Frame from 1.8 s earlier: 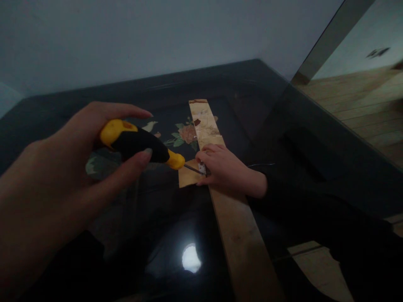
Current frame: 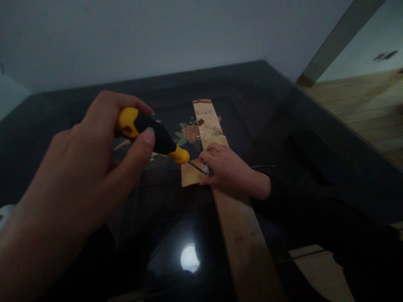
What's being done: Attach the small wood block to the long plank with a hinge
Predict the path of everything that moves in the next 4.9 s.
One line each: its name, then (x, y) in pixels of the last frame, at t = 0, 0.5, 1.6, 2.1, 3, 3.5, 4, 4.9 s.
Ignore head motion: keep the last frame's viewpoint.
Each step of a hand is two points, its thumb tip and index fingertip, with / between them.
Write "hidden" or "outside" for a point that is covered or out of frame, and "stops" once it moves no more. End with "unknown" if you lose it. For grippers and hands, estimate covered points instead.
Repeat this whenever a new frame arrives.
yellow and black screwdriver: (164, 143) (164, 144) (163, 143) (165, 144) (158, 140) (183, 138) (270, 147) (296, 167)
left hand: (152, 135)/(149, 111) (156, 132)/(150, 111) (153, 140)/(144, 105) (158, 139)/(151, 107) (147, 132)/(137, 102) (184, 152)/(182, 116) (249, 197)/(294, 179) (253, 297)/(247, 235)
right hand: (200, 182)/(201, 163) (200, 183)/(201, 164) (202, 180)/(200, 166) (206, 178)/(201, 165) (212, 182)/(206, 176) (223, 161)/(217, 173) (277, 152)/(249, 160) (299, 170)/(296, 163)

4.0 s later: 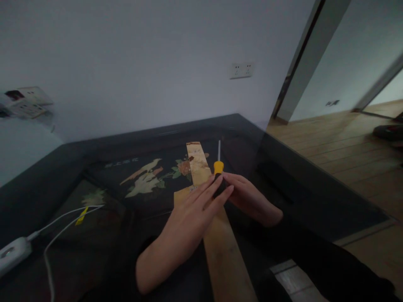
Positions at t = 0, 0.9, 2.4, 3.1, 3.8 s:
yellow and black screwdriver: (219, 172) (262, 189) (256, 187) (254, 188) (250, 187)
long wooden plank with hinged block: (214, 220) (213, 213) (232, 187) (233, 188) (230, 186)
left hand: (211, 205)/(230, 189) outside/(223, 249) (268, 268)/(248, 218) (265, 264)/(259, 228) (257, 259)/(256, 228)
right hand: (221, 174)/(211, 181) (262, 191)/(262, 186) (258, 185)/(255, 182) (256, 195)/(249, 189) (250, 194)/(246, 186)

